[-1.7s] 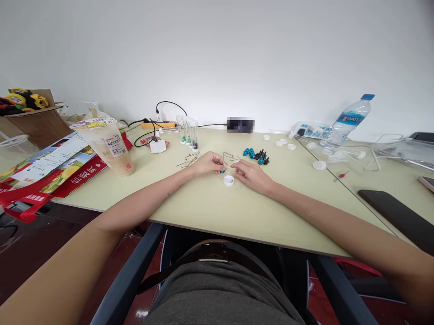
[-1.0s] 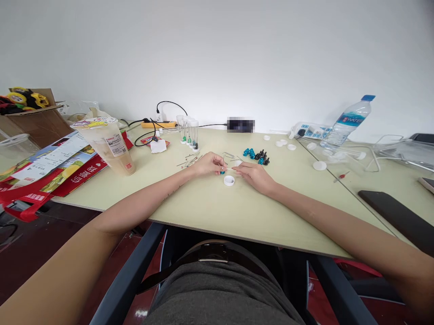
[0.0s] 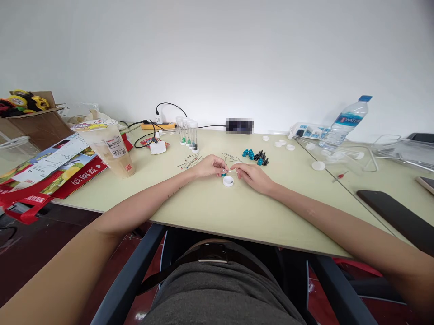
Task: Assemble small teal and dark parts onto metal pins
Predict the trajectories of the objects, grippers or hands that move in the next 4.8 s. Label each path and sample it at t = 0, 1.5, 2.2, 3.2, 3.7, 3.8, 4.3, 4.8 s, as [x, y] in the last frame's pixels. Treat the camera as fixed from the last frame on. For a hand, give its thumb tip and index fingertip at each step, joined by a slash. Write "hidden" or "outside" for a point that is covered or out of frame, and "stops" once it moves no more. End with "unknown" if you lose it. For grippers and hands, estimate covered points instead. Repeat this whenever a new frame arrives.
right hand: [240, 171]/[231, 170] [242, 172]/[237, 175] stops

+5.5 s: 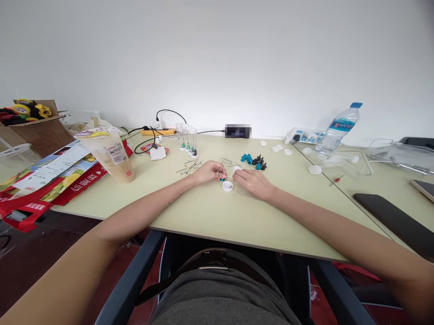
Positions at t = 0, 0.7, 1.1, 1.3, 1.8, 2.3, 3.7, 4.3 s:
thin applicator stick: [230, 177] [230, 176] [231, 176] [231, 176] [229, 173] [228, 172] [239, 179] [239, 174]
right hand: [240, 177]/[237, 180] [239, 177]/[237, 179] [237, 176]/[237, 178] [236, 176]/[237, 178] [234, 178]/[230, 175] [238, 177]/[229, 175] [247, 185]/[246, 186] [244, 172]/[242, 175]

